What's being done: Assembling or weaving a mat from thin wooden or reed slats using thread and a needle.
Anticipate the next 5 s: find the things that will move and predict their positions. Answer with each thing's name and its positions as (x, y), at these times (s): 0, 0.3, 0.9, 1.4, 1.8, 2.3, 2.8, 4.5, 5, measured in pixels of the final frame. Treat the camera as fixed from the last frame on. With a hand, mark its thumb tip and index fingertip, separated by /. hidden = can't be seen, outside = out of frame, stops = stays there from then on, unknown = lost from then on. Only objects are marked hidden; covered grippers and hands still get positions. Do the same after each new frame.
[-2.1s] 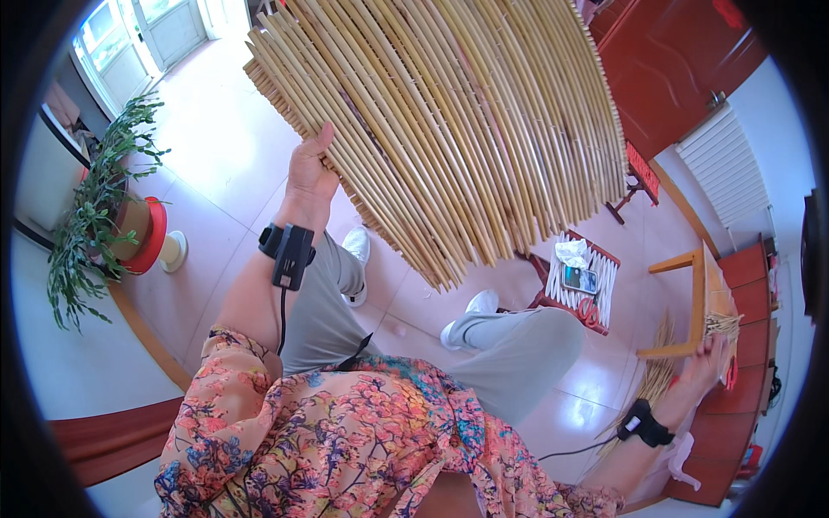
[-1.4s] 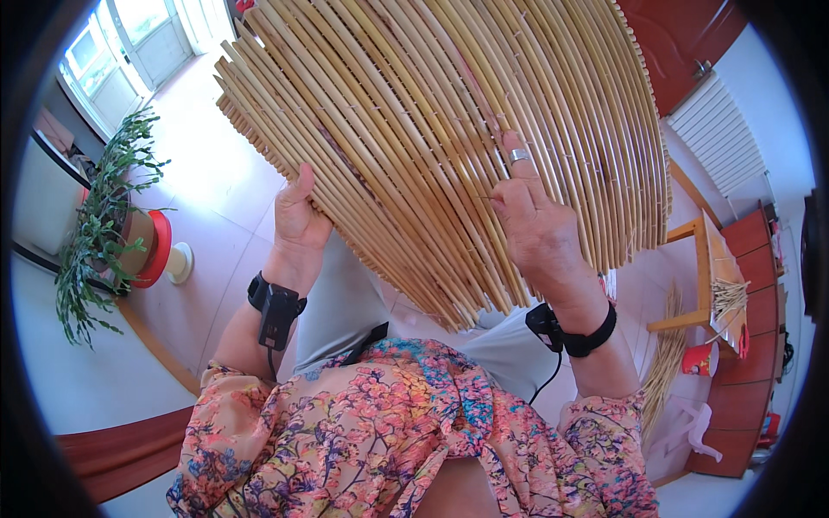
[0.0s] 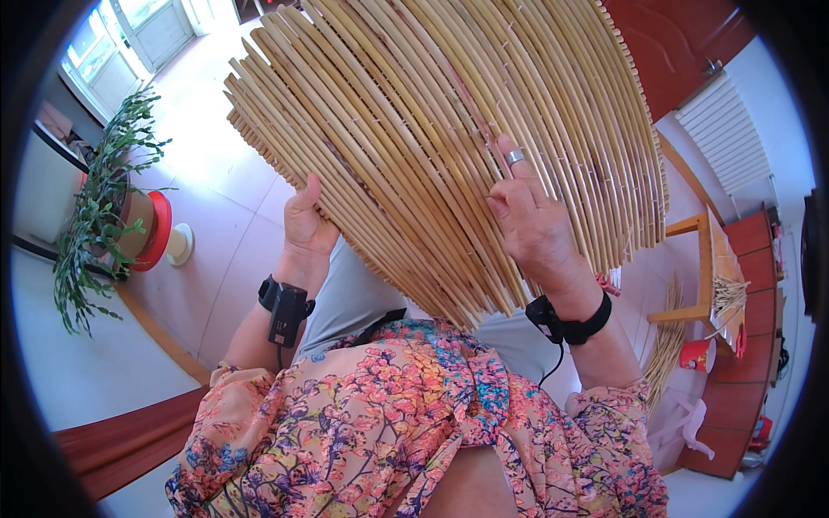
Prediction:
reed slat mat: (460, 139) (460, 139) (459, 138) (455, 139) (452, 139) (449, 139) hidden (441, 157) (463, 157)
needle with white thread: (488, 197) (490, 179) (473, 184) (459, 200) (471, 164) (478, 180) (472, 190) hidden hidden
right hand: (497, 195)/(503, 190) (499, 176)/(510, 174) (494, 187)/(495, 184) (480, 201)/(481, 197) (494, 166)/(493, 160) (499, 186)/(499, 181) (497, 192)/(497, 191) unknown

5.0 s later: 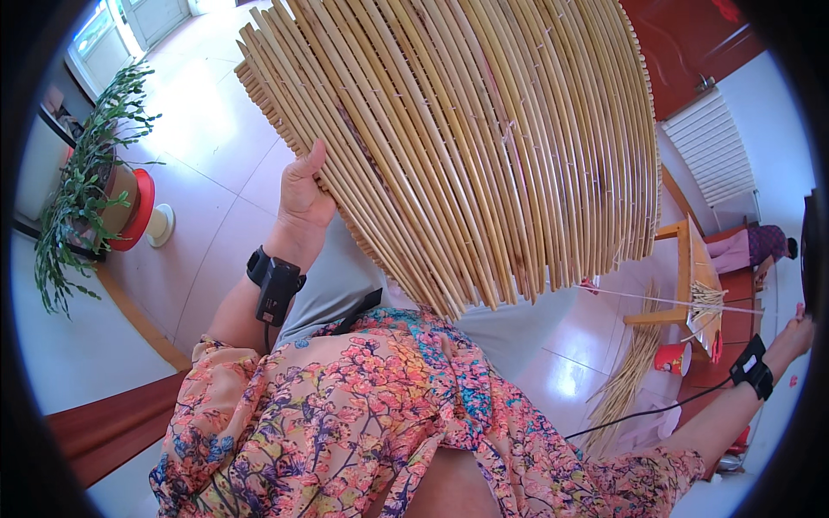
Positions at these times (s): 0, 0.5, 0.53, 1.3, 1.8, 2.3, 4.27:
reed slat mat: (469, 127) (495, 131) (495, 133) (530, 134) (521, 139) (512, 142) (503, 147)
needle with white thread: hidden (770, 368) (771, 369) (691, 237) (707, 257) hidden (566, 200)
left hand: (313, 138)/(335, 123) (342, 112)/(362, 103) (343, 108)/(361, 99) (427, 22)/(441, 28) (428, 30)/(434, 34) (404, 43)/(412, 35) (386, 58)/(396, 41)

